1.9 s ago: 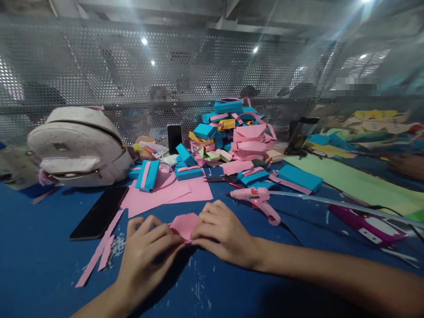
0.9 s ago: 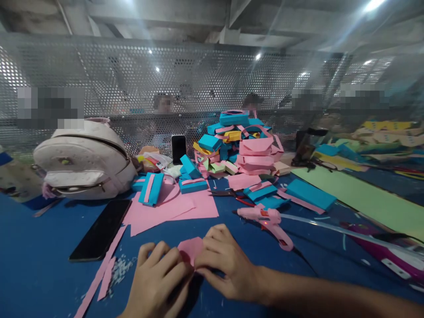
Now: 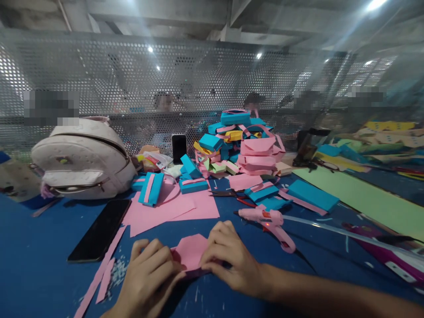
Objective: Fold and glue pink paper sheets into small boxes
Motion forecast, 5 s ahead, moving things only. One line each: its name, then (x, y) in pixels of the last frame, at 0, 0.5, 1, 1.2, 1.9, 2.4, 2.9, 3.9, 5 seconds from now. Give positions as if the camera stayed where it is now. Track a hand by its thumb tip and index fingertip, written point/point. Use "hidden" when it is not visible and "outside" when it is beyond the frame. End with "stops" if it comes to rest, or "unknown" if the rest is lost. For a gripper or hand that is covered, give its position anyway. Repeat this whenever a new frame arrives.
left hand: (178, 264)/(182, 272) (179, 265)/(187, 271) (176, 263)/(183, 274) (172, 261)/(179, 272) (168, 259)/(176, 271) (170, 261)/(178, 271) (168, 257)/(172, 271) (174, 265)/(182, 275) (187, 284)/(172, 228)
right hand: (203, 262)/(202, 266) (207, 256)/(201, 263) (208, 255)/(208, 261) (208, 255)/(209, 257) (209, 255)/(209, 259) (211, 255)/(213, 261) (211, 250)/(212, 254) (209, 263)/(214, 268) (207, 261)/(193, 247)

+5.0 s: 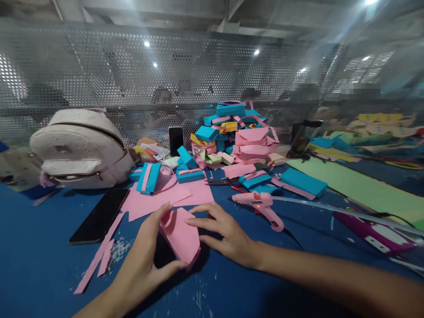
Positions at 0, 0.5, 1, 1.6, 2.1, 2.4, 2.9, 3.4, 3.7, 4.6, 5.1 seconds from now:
small folded pink paper box: (181, 237) (179, 237) (184, 248) (181, 247) (179, 249) (178, 249) (182, 263) (189, 261) (189, 277) (190, 273) (190, 272)
left hand: (181, 257)/(167, 208) (182, 259)/(158, 205) (185, 274)/(163, 207) (182, 274)/(157, 207) (182, 276)/(159, 207) (182, 273)/(161, 207) (174, 293)/(183, 224) (154, 243)/(180, 235) (180, 244)/(180, 250) (182, 243)/(174, 254) (168, 245)/(189, 244)
right hand: (199, 236)/(186, 223) (197, 238)/(187, 232) (208, 231)/(199, 238) (204, 234)/(196, 238) (201, 248)/(189, 244) (201, 252)/(188, 245) (200, 249)/(187, 230) (200, 235)/(209, 240) (198, 248)/(204, 245) (193, 247)/(193, 238) (201, 242)/(186, 244)

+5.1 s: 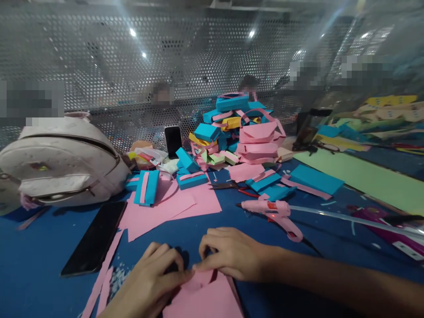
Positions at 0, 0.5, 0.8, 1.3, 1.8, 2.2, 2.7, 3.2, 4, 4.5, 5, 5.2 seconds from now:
small folded pink paper box: (202, 297) (204, 299) (204, 299) (209, 304) (193, 259) (189, 257) (187, 253) (196, 201) (224, 187) stops
pink paper sheet: (160, 210) (160, 210) (160, 210) (160, 210) (160, 210) (160, 210) (160, 210) (160, 210) (161, 214) (164, 200) outside outside
left hand: (176, 275)/(199, 272) (159, 284)/(188, 280) (161, 283)/(181, 288) (182, 288)/(202, 265) (171, 273)/(194, 259) (192, 313)/(216, 279) (191, 303)/(205, 266) (205, 227)/(214, 198) (182, 208)/(182, 192) (164, 177)/(165, 174) outside outside
right hand: (213, 265)/(195, 270) (227, 261)/(207, 262) (230, 268)/(225, 265) (227, 268)/(215, 267) outside/(214, 303) (235, 282)/(235, 278) (228, 299)/(232, 295) outside outside outside (266, 317)/outside (270, 297)/(273, 307)

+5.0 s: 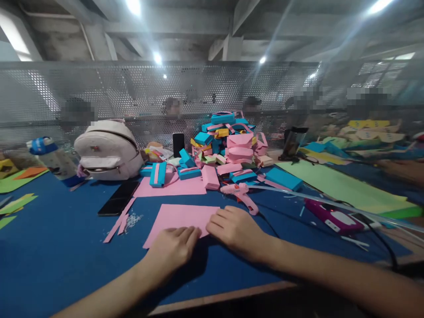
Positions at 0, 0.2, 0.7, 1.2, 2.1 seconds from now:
pink paper sheet: (184, 224) (186, 222) (181, 220) (181, 221) (187, 213)
left hand: (191, 234)/(198, 231) (172, 245)/(181, 244) (168, 233)/(169, 243) (162, 235)/(162, 244) (171, 237)/(191, 232)
right hand: (209, 224)/(212, 229) (218, 226)/(220, 233) (202, 231)/(206, 234) (203, 230)/(208, 236) (208, 233)/(206, 235)

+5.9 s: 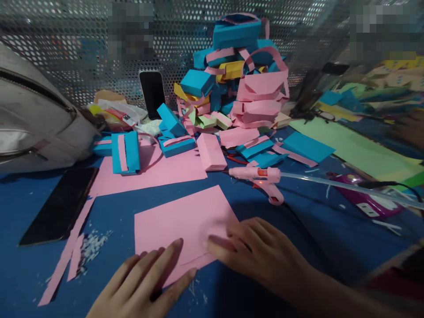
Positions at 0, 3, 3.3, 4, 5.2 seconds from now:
pink paper sheet: (186, 231) (188, 238) (190, 235) outside (219, 303)
right hand: (235, 240)/(214, 240) (264, 260)/(245, 240) (243, 261)/(243, 243) unknown

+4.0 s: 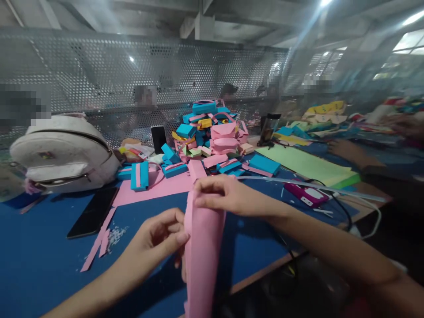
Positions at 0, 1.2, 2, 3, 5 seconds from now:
pink paper sheet: (204, 247) (198, 250) (186, 258) (195, 260) (193, 255)
left hand: (190, 228)/(186, 238) (171, 210)/(166, 221) (175, 229)/(168, 232) (162, 233)/(174, 233) (146, 240)/(162, 241)
right hand: (192, 202)/(195, 204) (174, 210)/(177, 216) (189, 205)/(187, 201) (193, 219)/(189, 223) (209, 218)/(217, 218)

